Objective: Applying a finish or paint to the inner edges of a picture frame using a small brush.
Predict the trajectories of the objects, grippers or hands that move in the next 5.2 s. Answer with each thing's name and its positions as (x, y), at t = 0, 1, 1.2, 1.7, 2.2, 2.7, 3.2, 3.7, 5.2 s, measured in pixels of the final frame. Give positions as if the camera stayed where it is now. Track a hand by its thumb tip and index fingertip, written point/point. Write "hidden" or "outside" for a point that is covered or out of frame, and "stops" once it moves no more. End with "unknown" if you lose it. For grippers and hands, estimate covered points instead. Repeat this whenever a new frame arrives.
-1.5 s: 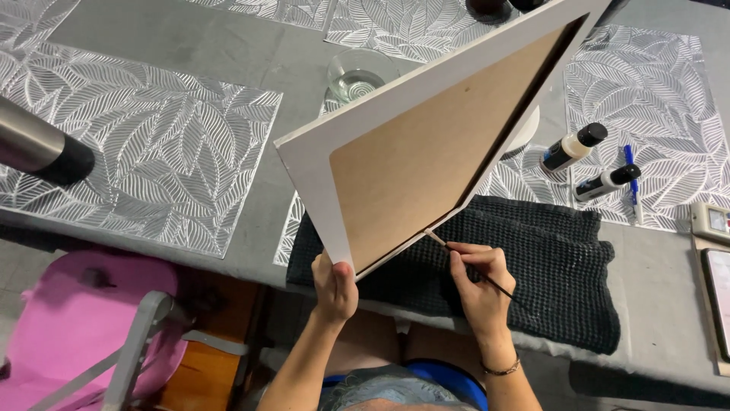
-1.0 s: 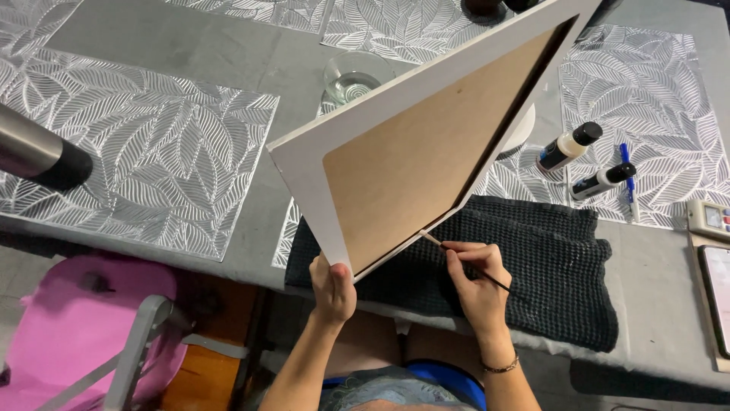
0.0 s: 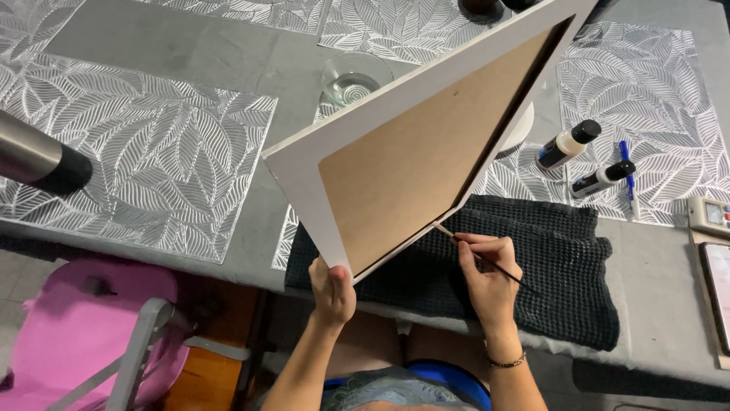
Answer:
thin black paintbrush: (485, 258) (497, 252) (497, 250) (501, 247) (501, 246) (504, 243) (504, 247) (489, 255) (503, 252)
right hand: (461, 242)/(470, 250) (472, 235)/(482, 242) (473, 233)/(484, 241) (480, 230)/(490, 239) (475, 227)/(486, 235) (481, 225)/(491, 233) (479, 228)/(489, 235) (464, 238)/(475, 245) (485, 234)/(495, 243)

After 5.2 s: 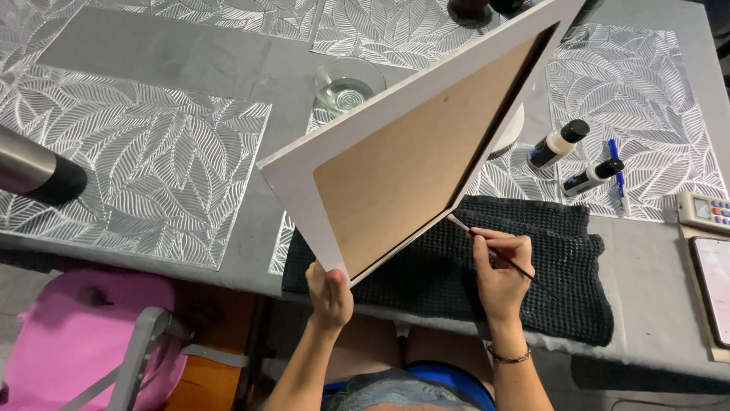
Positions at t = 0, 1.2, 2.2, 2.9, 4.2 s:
white picture frame with brown backing: (411, 167) (413, 168) (411, 169) (410, 169) (383, 154)
thin black paintbrush: (497, 252) (488, 261) (491, 258) (494, 267) (505, 273)
left hand: (331, 274)/(346, 242) (333, 277)/(346, 246) (334, 275)/(349, 246) (331, 277)/(345, 251) (322, 264)/(327, 232)
right hand: (479, 235)/(489, 243) (465, 241)/(479, 250) (467, 235)/(478, 247) (486, 251)/(497, 267) (507, 274)/(518, 275)

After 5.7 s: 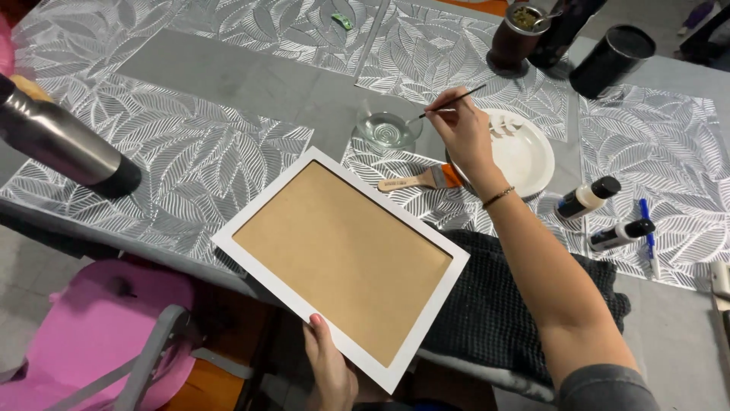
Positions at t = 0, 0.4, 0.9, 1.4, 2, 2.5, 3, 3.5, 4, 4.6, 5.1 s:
thin black paintbrush: (445, 105) (422, 91) (413, 92) (407, 93) (402, 94) (411, 88) (406, 91) (404, 93) (406, 96) (404, 98) (415, 85)
left hand: (311, 317)/(316, 294) (316, 323)/(324, 302) (309, 332)/(323, 314) (312, 334)/(316, 313) stops
right hand: (429, 113)/(435, 108) (415, 106)/(417, 95) (407, 102)/(410, 92) (402, 106)/(403, 94) (400, 103)/(399, 94) (404, 102)/(410, 92) (401, 103)/(408, 94) (400, 107)/(406, 97) (403, 112)/(402, 100) (402, 112)/(401, 102) (408, 95)/(413, 86)

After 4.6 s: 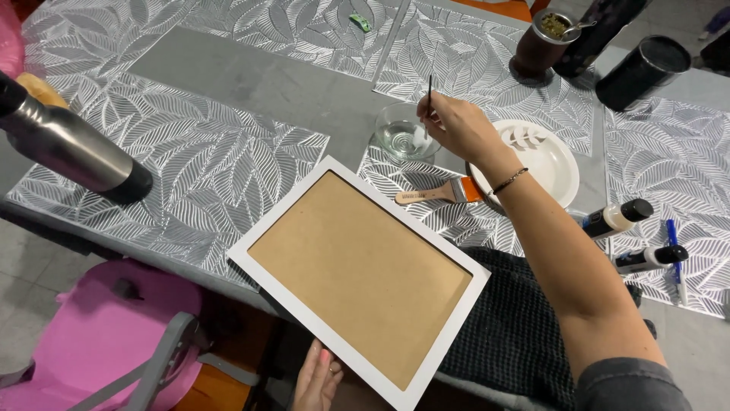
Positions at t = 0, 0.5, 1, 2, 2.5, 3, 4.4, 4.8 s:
thin black paintbrush: (428, 110) (439, 96) (432, 102) (429, 105) (426, 107) (420, 91) (422, 95) (422, 99)
right hand: (425, 123)/(424, 114) (431, 105)/(437, 97) (426, 110)/(431, 104) (424, 119)/(428, 112) (424, 120)/(427, 111) (414, 101)/(416, 93) stops

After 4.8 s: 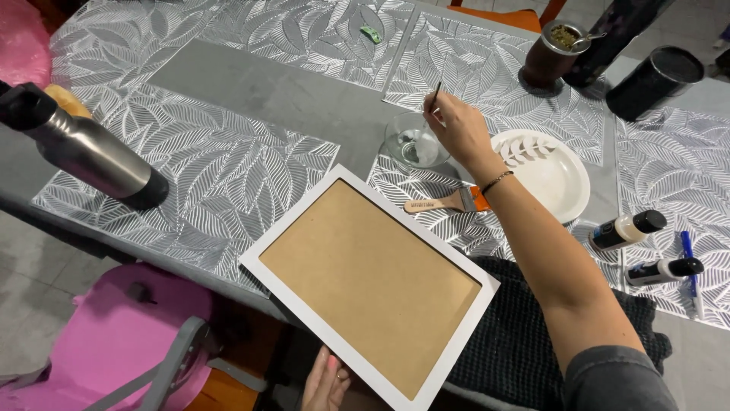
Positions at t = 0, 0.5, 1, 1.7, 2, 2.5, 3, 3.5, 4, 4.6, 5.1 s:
thin black paintbrush: (431, 111) (434, 111) (440, 122) (439, 122) (471, 104) (474, 132) (476, 139) (529, 150) (708, 252) outside (718, 333)
black waffle-weave towel: (517, 331) (517, 331) (517, 331) (517, 331) (517, 331) (517, 331) (517, 331) (517, 331) (517, 331) (541, 343) (528, 336)
left hand: (333, 356)/(334, 337) (333, 358)/(334, 337) (333, 359)/(333, 340) (332, 361)/(330, 345) (331, 357)/(334, 337) (332, 355)/(339, 332) (317, 359)/(332, 340) (292, 377)/(321, 369) (549, 362)/(553, 352) (624, 314)/(607, 289) (596, 286)/(590, 289)
right hand: (427, 111)/(428, 109) (430, 113)/(431, 110) (429, 140)/(432, 132) (429, 139)/(432, 133) (448, 122)/(453, 112) (451, 135)/(457, 130) (455, 142)/(461, 136) (517, 146)/(525, 149) (695, 249)/(704, 251) outside (695, 324)/(713, 327)

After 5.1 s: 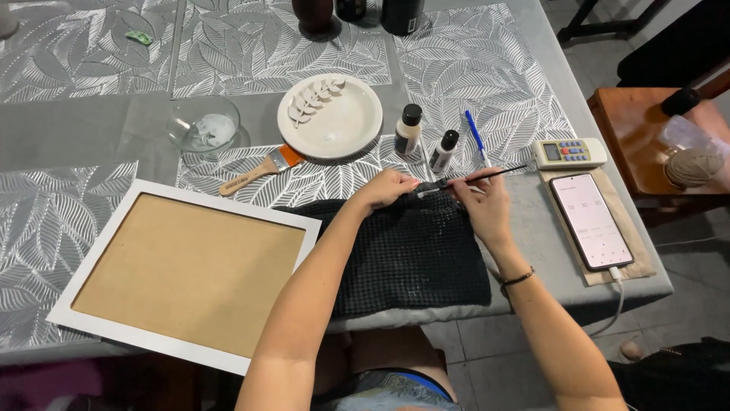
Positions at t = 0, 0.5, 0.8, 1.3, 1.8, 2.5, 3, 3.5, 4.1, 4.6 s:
white picture frame with brown backing: (186, 271) (186, 271) (186, 271) (186, 271) (186, 271) (186, 271) (186, 271) (186, 279) (173, 278) (140, 194)
thin black paintbrush: (472, 179) (482, 188) (471, 188) (470, 193) (370, 311) (451, 300) (570, 330) (302, 198) (298, 206) (322, 222)
black waffle-weave towel: (396, 251) (397, 254) (395, 253) (394, 253) (389, 248) (384, 250) (365, 263) stops
left hand: (414, 185)/(416, 189) (415, 188)/(416, 190) (418, 186)/(420, 188) (414, 189)/(415, 191) (423, 178)/(413, 190) (414, 177)/(413, 180) (118, 317)/(109, 322) (171, 361)/(208, 344) (151, 361)/(172, 327) (135, 340)/(152, 299)
right hand: (455, 180)/(470, 176) (463, 186)/(478, 186) (454, 190)/(471, 187) (453, 192)/(467, 192) (363, 334)/(341, 328) (423, 313)/(410, 308) (523, 324)/(534, 313) (316, 221)/(262, 205) (278, 219)/(262, 199) (308, 215)/(269, 192)

